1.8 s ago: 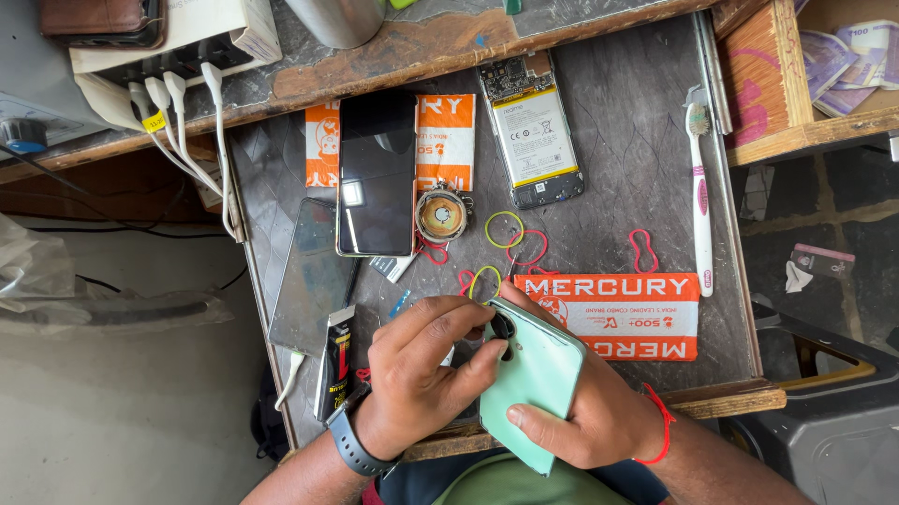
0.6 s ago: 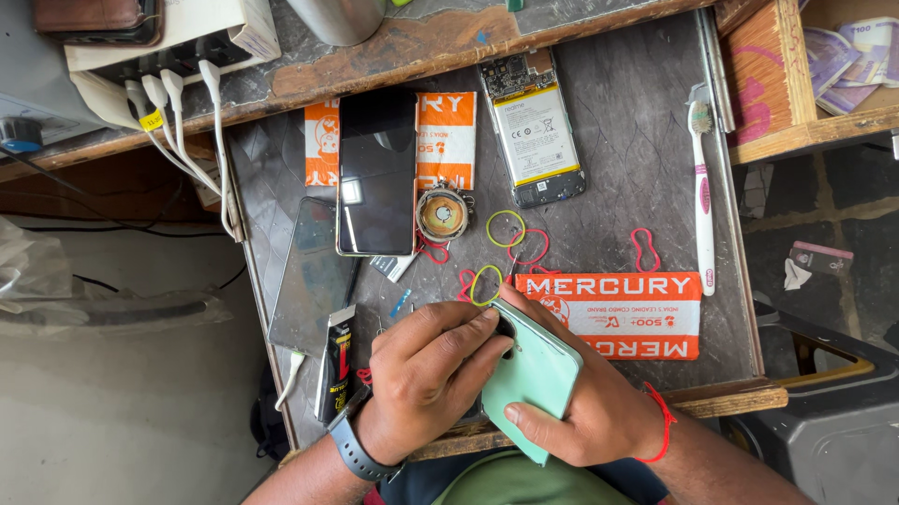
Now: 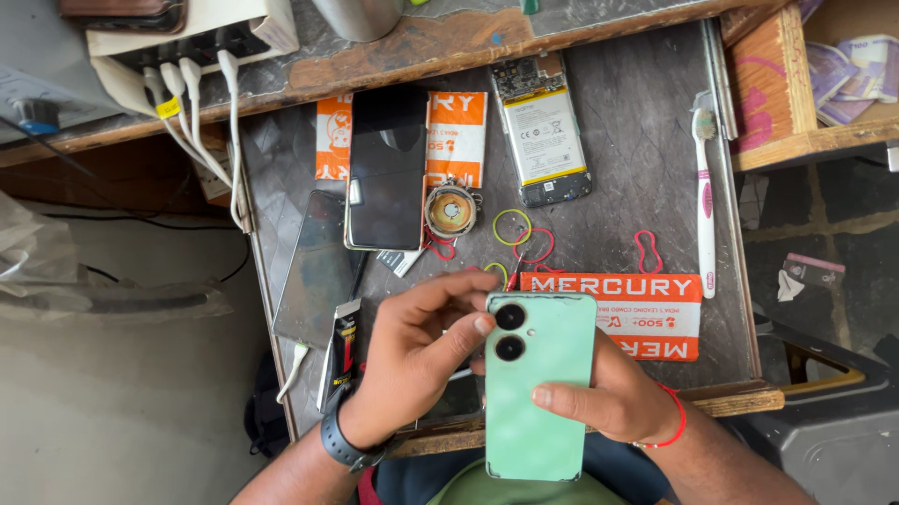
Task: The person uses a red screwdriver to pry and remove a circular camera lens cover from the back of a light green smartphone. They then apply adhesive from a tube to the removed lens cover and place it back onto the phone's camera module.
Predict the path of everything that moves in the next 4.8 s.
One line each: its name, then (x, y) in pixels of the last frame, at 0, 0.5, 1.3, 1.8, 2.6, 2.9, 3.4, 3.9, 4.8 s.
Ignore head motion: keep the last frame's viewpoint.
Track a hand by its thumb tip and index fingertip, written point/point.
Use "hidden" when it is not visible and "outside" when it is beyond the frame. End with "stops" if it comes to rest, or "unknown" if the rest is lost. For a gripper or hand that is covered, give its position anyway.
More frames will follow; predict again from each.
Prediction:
light green smartphone: (538, 384) (542, 381) (550, 381) (548, 383) (551, 385) (551, 385) (547, 383) (550, 396) (566, 408)
round black camera lens cover: (510, 317) (523, 335) (532, 345) (530, 347) (533, 347) (533, 348) (533, 338) hidden hidden
left hand: (486, 320)/(496, 282) (506, 339)/(517, 315) (513, 346)/(526, 333) (512, 349)/(520, 341) (518, 351)/(520, 344) (518, 352)/(518, 349) (512, 346)/(524, 322) (534, 398)/(537, 344) (553, 431)/(547, 362)
right hand: (542, 393)/(508, 316) (555, 359)/(521, 335) (543, 347)/(548, 361) (540, 352)/(553, 365) (544, 351)/(551, 364) (541, 352)/(551, 367) (554, 347)/(536, 346) (574, 371)/(556, 368) (586, 381)/(567, 385)

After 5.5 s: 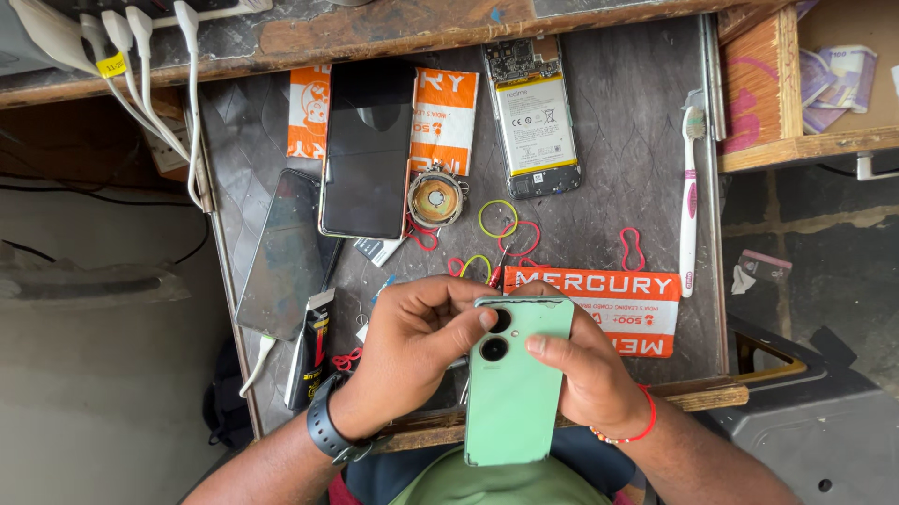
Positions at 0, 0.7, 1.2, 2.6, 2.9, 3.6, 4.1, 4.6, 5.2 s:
light green smartphone: (517, 379) (520, 366) (510, 348) (511, 357) (508, 360) (508, 365) (511, 363) (510, 369) (521, 367)
round black camera lens cover: (499, 320) (496, 319) (465, 307) hidden hidden hidden hidden hidden (475, 330)
left hand: (488, 316)/(499, 307) (489, 319)/(502, 307) (459, 308)/(474, 280) (465, 338)/(485, 301) (462, 342)/(483, 316) (466, 348)/(484, 323) (464, 352)/(490, 310) (465, 349)/(489, 327) (471, 344)/(491, 306)
right hand: (535, 340)/(507, 313) (538, 364)/(515, 316) (524, 410)/(484, 318) (516, 411)/(494, 324) (515, 411)/(492, 327) (513, 413)/(493, 329) (517, 405)/(496, 329) (516, 409)/(494, 333) (532, 419)/(480, 344)

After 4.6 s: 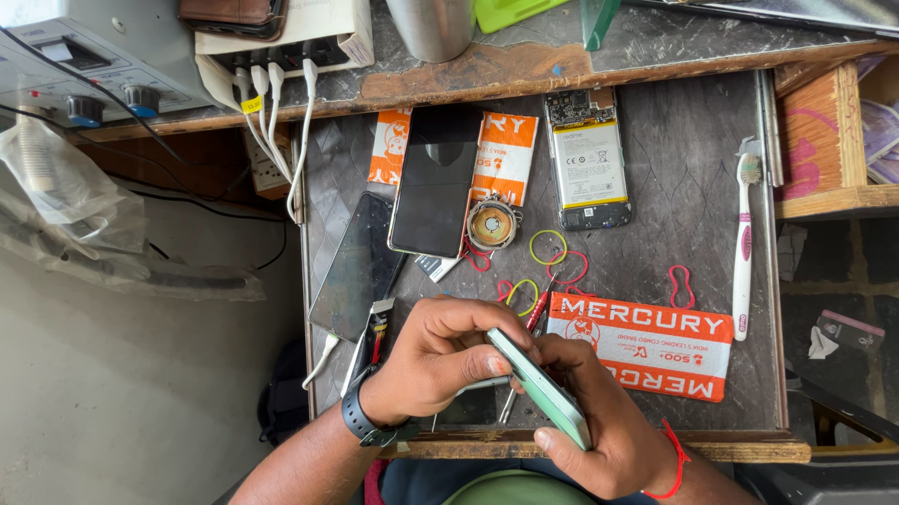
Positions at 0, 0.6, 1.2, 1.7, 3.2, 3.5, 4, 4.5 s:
light green smartphone: (544, 391) (555, 391) (554, 385) (558, 394) (546, 368) stops
round black camera lens cover: hidden (514, 352) (522, 334) (536, 336) (518, 327) (518, 325) stops
left hand: (503, 362)/(526, 347) (508, 361)/(530, 329) (500, 352)/(522, 307) (516, 377)/(526, 304) (509, 329)/(523, 305) (511, 327)/(522, 305) (513, 334)/(522, 300) (522, 332)/(521, 311)
right hand: (547, 436)/(532, 359) (562, 444)/(517, 368) (578, 395)/(527, 353) (574, 380)/(535, 323) (547, 372)/(552, 322) (547, 371)/(552, 327) stops

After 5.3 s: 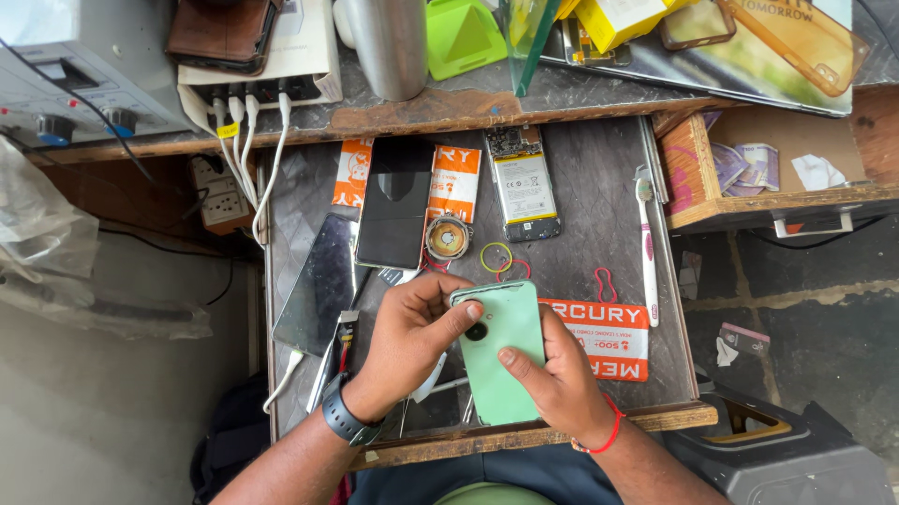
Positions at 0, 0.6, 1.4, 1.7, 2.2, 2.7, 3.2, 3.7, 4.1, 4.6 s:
light green smartphone: (501, 352) (506, 356) (526, 370) (530, 374) (503, 353) (506, 347) (507, 341) (506, 342) (506, 344) (519, 366)
round black camera lens cover: (474, 303) (476, 298) (498, 314) (502, 316) (480, 314) (478, 320) hidden hidden hidden (494, 315)
left hand: (477, 308)/(479, 301) (476, 305)/(481, 288) (472, 325)/(485, 300) (476, 332)/(487, 305) (473, 310)/(482, 318) (478, 320)/(486, 304) (479, 323)/(486, 314) (480, 325)/(487, 318) (479, 326)/(483, 319) (477, 330)/(489, 292)
right hand: (503, 350)/(500, 313) (510, 344)/(496, 298) (533, 351)/(497, 304) (539, 353)/(498, 318) (507, 355)/(501, 308) (508, 355)/(519, 321) (508, 357)/(526, 323) (506, 359)/(522, 335) (508, 360)/(521, 334) (524, 351)/(501, 312)

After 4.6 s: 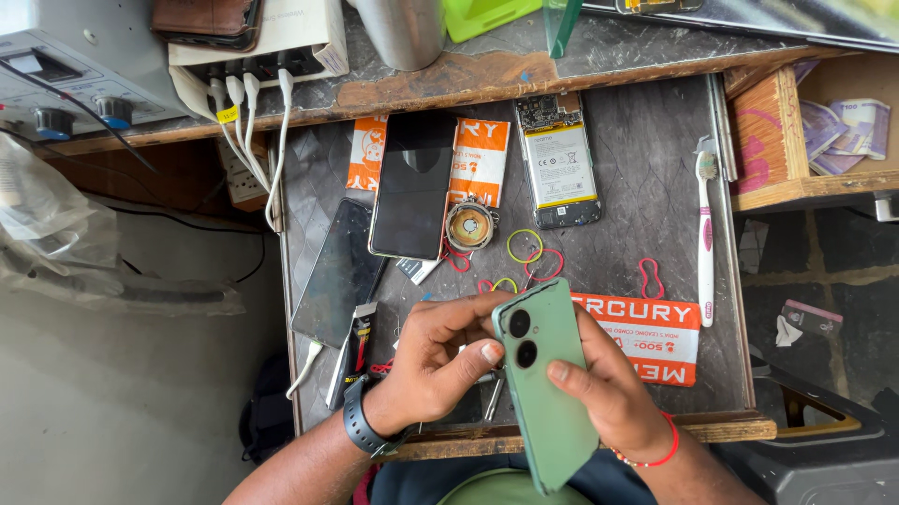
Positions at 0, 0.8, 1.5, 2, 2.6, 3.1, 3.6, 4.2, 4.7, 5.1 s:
light green smartphone: (546, 382) (554, 389) (537, 359) (537, 369) (532, 378) (538, 366) (549, 407) (542, 401) (554, 382) (551, 383)
round black camera lens cover: (520, 323) (527, 326) (504, 332) hidden hidden hidden (526, 336) (526, 355) (521, 328) (519, 338)
left hand: (499, 346)/(514, 299) (503, 354)/(517, 301) (498, 330)/(516, 302) (513, 363)/(520, 331) (510, 376)/(518, 362) (512, 357)/(519, 342) (531, 443)/(542, 284) (531, 450)/(546, 290) (515, 348)/(532, 294) (517, 350)/(535, 304)
right hand: (553, 364)/(528, 314) (562, 368)/(524, 312) (537, 365)/(547, 330) (535, 378)/(558, 358) (531, 386)/(555, 365) (533, 378)/(553, 357) (560, 382)/(521, 317) (539, 438)/(563, 321) (550, 398)/(584, 321) (563, 404)/(588, 338)

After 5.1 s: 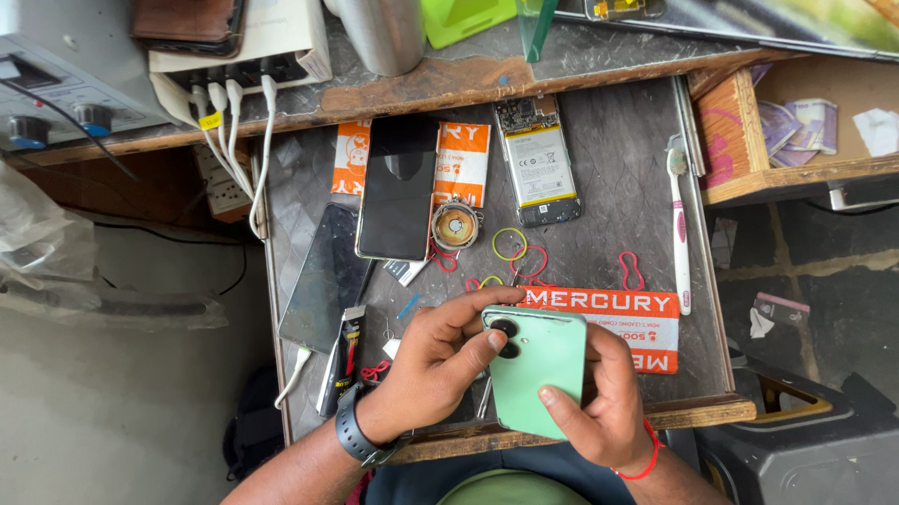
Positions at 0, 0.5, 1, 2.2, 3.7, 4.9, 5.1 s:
light green smartphone: (537, 370) (535, 352) (526, 357) (525, 359) (525, 359) (585, 368) (594, 370)
round black camera lens cover: (504, 328) (505, 320) (497, 327) (495, 328) (495, 328) (472, 333) (472, 330)
left hand: (502, 338)/(518, 294) (512, 333)/(482, 297) (503, 340)/(479, 311) (496, 340)/(478, 311) (497, 341)/(483, 311) (457, 337)/(480, 323) (458, 335)/(479, 321)
right hand: (550, 391)/(571, 325) (538, 384)/(573, 347) (526, 389)/(557, 362) (524, 387)/(556, 357) (523, 387)/(555, 356) (603, 378)/(610, 297) (614, 381)/(618, 301)

